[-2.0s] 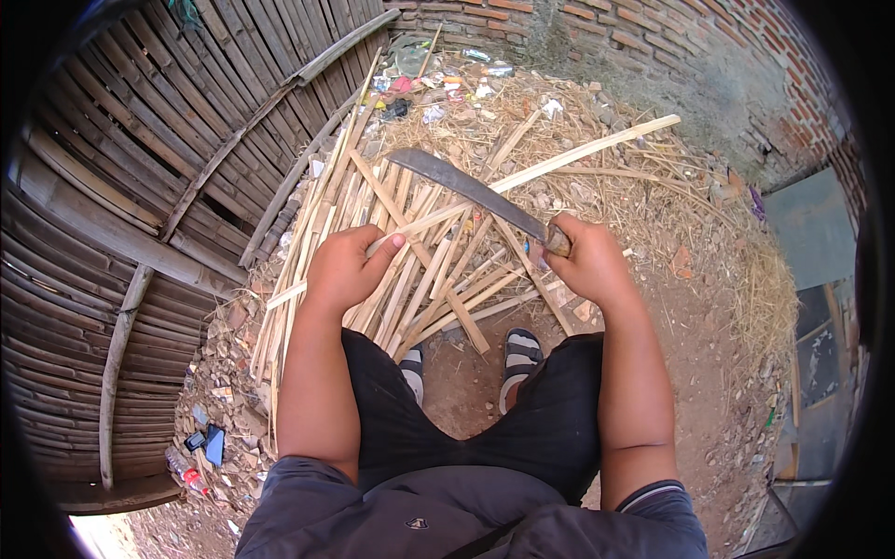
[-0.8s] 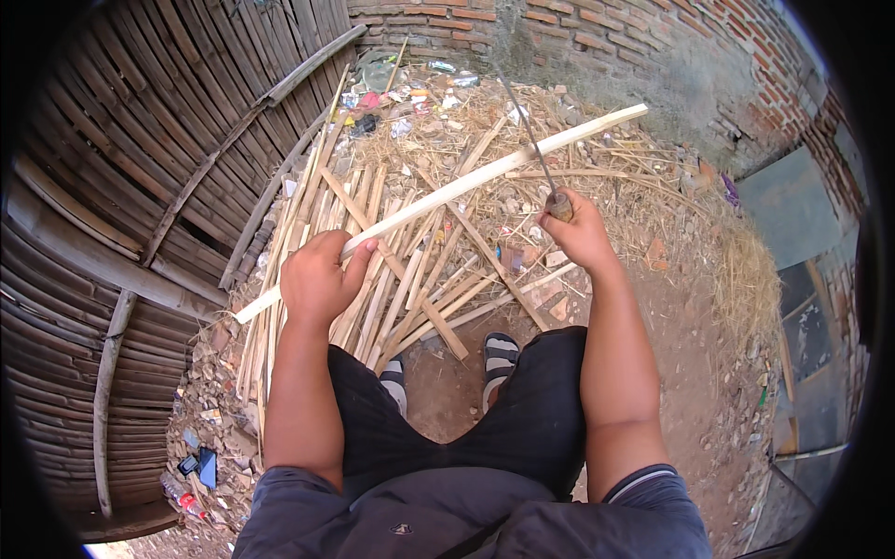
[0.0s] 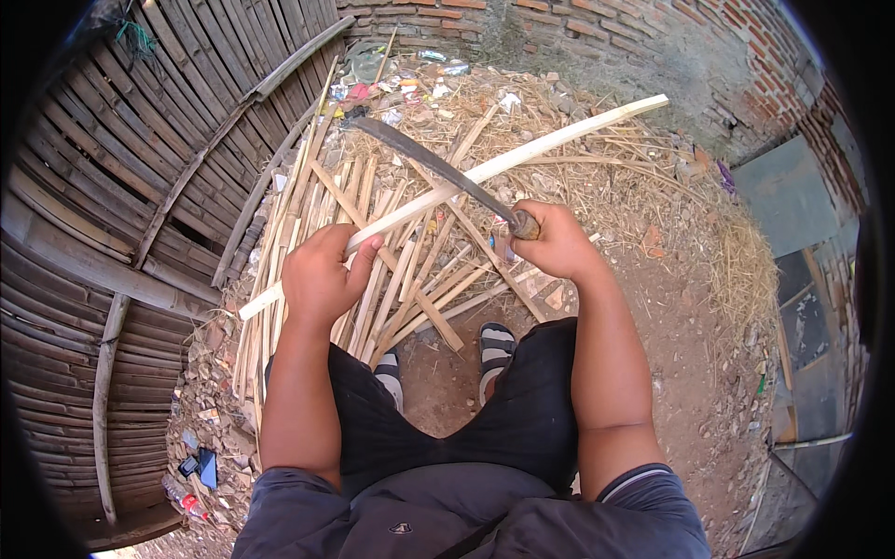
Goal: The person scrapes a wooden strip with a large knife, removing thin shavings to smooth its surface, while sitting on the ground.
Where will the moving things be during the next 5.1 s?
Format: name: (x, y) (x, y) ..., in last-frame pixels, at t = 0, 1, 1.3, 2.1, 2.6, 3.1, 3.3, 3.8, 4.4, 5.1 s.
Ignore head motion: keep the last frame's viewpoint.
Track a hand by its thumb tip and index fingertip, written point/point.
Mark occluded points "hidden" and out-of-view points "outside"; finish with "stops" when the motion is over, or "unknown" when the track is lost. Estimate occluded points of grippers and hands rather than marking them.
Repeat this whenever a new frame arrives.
large machete knife: (450, 172) (450, 163) (471, 162) (471, 164) (496, 146) (491, 151) (499, 137) (499, 136) (438, 188) (434, 184)
pale shaved wooden strip: (450, 187) (442, 191) (442, 190) (441, 198) (438, 197) (434, 197) (436, 192) (437, 192) (445, 200) (434, 202)
left hand: (377, 239)/(354, 241) (372, 239)/(351, 240) (368, 240)/(349, 240) (368, 243)/(347, 247) (361, 244)/(339, 253) (359, 245)/(337, 255) (362, 244)/(340, 254) (361, 245)/(340, 255) (369, 249)/(347, 257) (358, 250)/(339, 238)
right hand: (508, 245)/(509, 231) (509, 242)/(506, 217) (519, 244)/(515, 225) (519, 240)/(517, 225) (531, 229)/(532, 215) (526, 230)/(528, 211) (522, 225)/(527, 207) (524, 221)/(530, 207) (504, 248)/(509, 225) (508, 242)/(509, 217)

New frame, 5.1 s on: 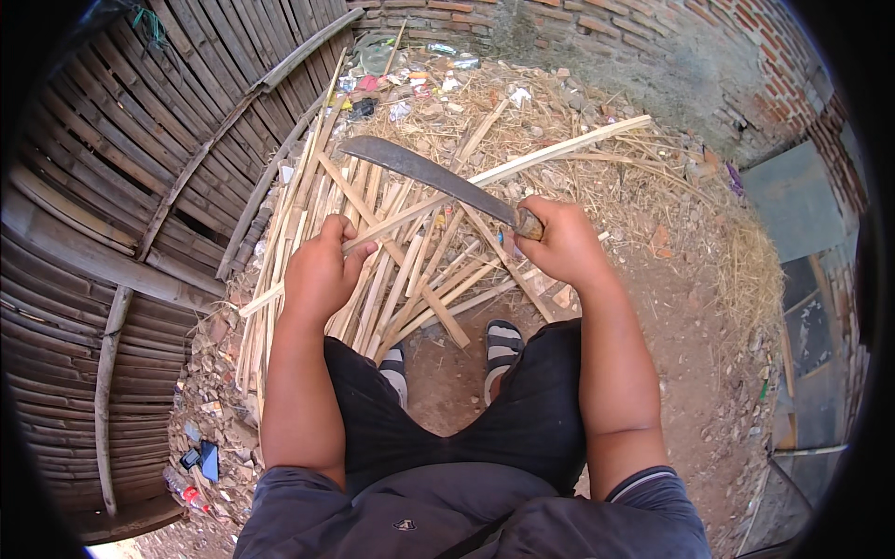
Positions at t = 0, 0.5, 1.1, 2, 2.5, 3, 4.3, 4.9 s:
large machete knife: (445, 179) (443, 183) (428, 192) (453, 166) (454, 164) (431, 189) (498, 151) (485, 152)
pale shaved wooden strip: (445, 197) (449, 187) (455, 189) (450, 187) (453, 185) (458, 184) (441, 181) (445, 172)
left hand: (366, 245)/(347, 232) (368, 245)/(362, 238) (380, 240)/(366, 232) (384, 236)/(369, 236) (387, 235)/(373, 229) (382, 235)/(368, 229) (368, 234)/(352, 233) (365, 232)/(350, 232)
right hand: (519, 239)/(520, 214) (513, 240)/(517, 218) (501, 251)/(503, 228) (511, 238)/(514, 219) (507, 238)/(510, 217) (501, 245)/(506, 225) (532, 226)/(539, 214) (524, 233)/(528, 217)

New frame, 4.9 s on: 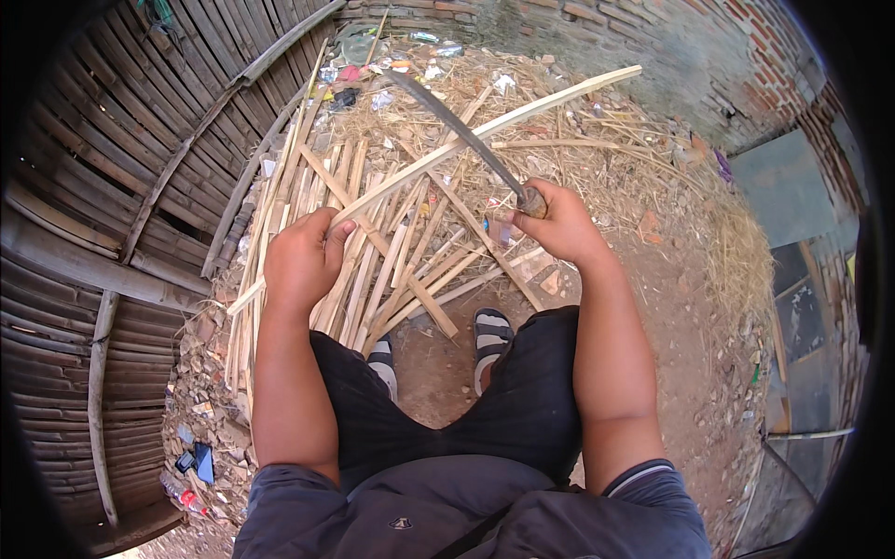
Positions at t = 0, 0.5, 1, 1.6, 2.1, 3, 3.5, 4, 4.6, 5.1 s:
large machete knife: (470, 138) (472, 139) (483, 127) (552, 101) (452, 142) (618, 110) (589, 106) (592, 106) (614, 121) (586, 122)
pale shaved wooden strip: (429, 159) (426, 150) (426, 143) (420, 157) (434, 149) (266, 224) (226, 226) stops
left hand: (348, 223)/(333, 223) (327, 224)/(311, 235) (327, 224)/(312, 235) (328, 228)/(310, 240) (337, 227)/(326, 236) (229, 296)/(222, 297) (191, 215)/(181, 207) (402, 213)/(389, 218) (449, 309)/(441, 309) (440, 301)/(437, 307)
right hand: (511, 220)/(515, 204) (526, 209)/(535, 193) (528, 202)/(538, 185) (548, 182)/(560, 177) (516, 208)/(525, 189) (574, 165)/(582, 168) (555, 166)/(563, 167) (554, 167)/(561, 167) (573, 174)/(579, 175) (552, 177)/(559, 177)

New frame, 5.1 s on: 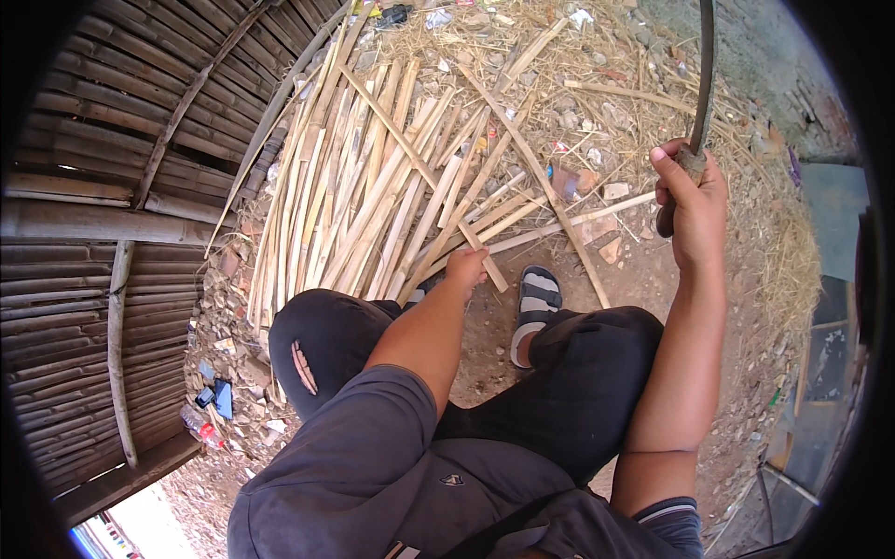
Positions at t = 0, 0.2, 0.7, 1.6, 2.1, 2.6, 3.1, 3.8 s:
large machete knife: (703, 95) (700, 95) (699, 110) (697, 106) (672, 83) (508, 91) (409, 110) (509, 57)
tan thin wooden strip: (474, 187) (474, 187) (490, 191) (525, 167) (401, 83) (504, 0) outside (593, 100)
left hand: (487, 249)/(482, 254) (482, 252)/(462, 246) (433, 274)/(419, 266) (445, 219)/(431, 222) (309, 130)/(284, 135) (394, 159)/(392, 183) (374, 174)/(381, 186) (430, 219)/(400, 213)
right hand: (652, 151)/(658, 151) (651, 151)/(657, 150) (650, 149)/(657, 151) (652, 149)/(658, 153) (639, 155)/(645, 160) (571, 203)/(591, 171) (528, 175)/(548, 137) (581, 160)/(600, 139)

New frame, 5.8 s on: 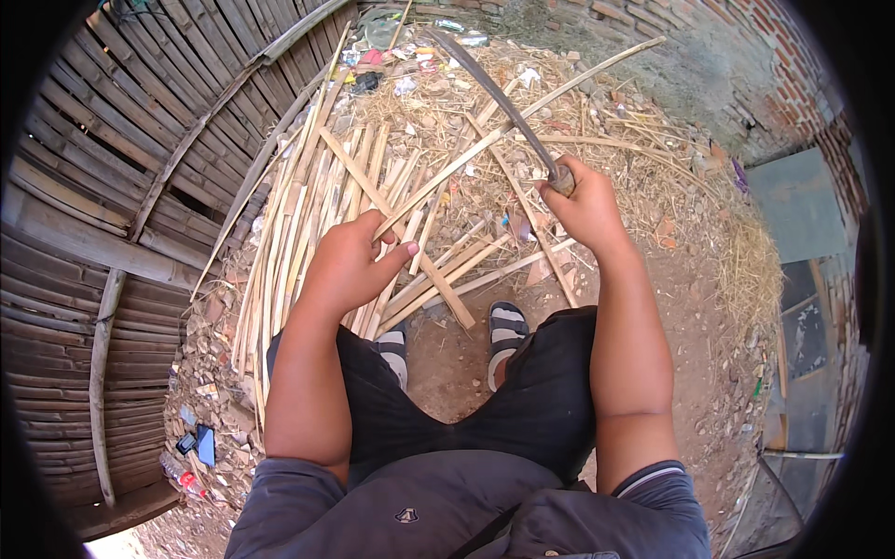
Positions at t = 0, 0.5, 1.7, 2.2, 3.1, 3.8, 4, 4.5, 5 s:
large machete knife: (506, 106) (496, 113) (393, 218) (394, 209) (401, 206) (426, 164) (414, 183) (403, 188) (391, 213)
tan thin wooden strip: (496, 134) (495, 124) (482, 127) (464, 127) (474, 126) (480, 138) (490, 136) (458, 132) (472, 134)
left hand: (414, 249)/(382, 241) (400, 236)/(373, 224) (424, 253)/(405, 231) (434, 251)/(406, 233) (421, 241)/(405, 226) (408, 231)/(387, 221) (422, 243)/(402, 231) (423, 237)/(399, 225) (432, 244)/(405, 231)
right hand: (534, 196)/(542, 181) (527, 194)/(541, 184) (487, 253)/(487, 234) (491, 250)/(489, 225) (498, 247)/(496, 222) (514, 225)/(516, 198) (507, 234)/(508, 208) (499, 237)/(499, 212) (494, 240)/(492, 218)

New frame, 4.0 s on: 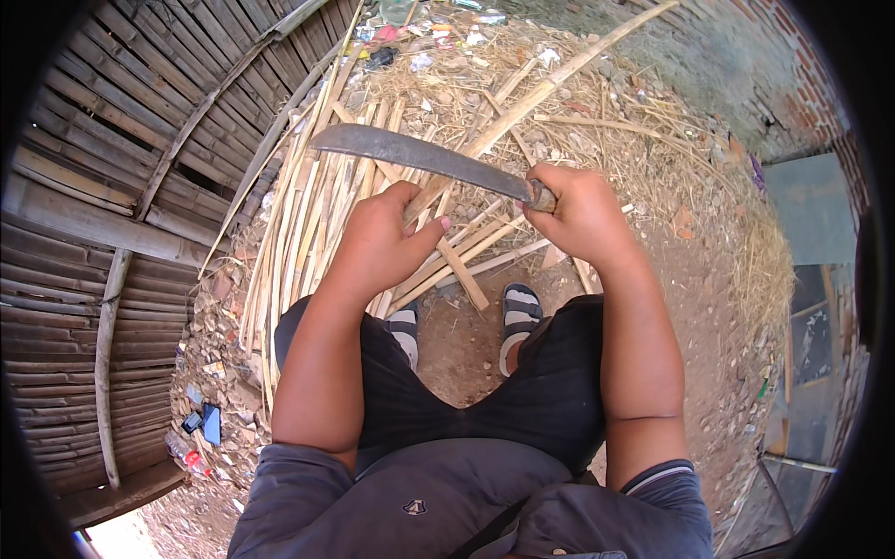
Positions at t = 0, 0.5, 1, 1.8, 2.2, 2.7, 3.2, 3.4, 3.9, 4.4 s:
large machete knife: (434, 158) (422, 162) (409, 188) (443, 144) (452, 132) (471, 119) (455, 135) (482, 106) (431, 148) (441, 141)
tan thin wooden strip: (515, 112) (482, 106) (496, 108) (496, 109) (489, 116) (477, 118) (480, 118) (484, 116) (474, 111) (485, 113)
left hand: (441, 220)/(420, 207) (442, 214)/(417, 201) (452, 221)/(423, 207) (448, 222)/(415, 205) (460, 232)/(426, 221) (451, 234)/(427, 212) stops
right hand: (529, 214)/(531, 187) (521, 217)/(522, 191) (516, 220)/(515, 197) (525, 207)/(534, 191) (523, 205)/(531, 176) (528, 202)/(532, 192) (524, 207)/(527, 201) (532, 197)/(537, 189) (522, 206)/(536, 179) (528, 205)/(539, 188)

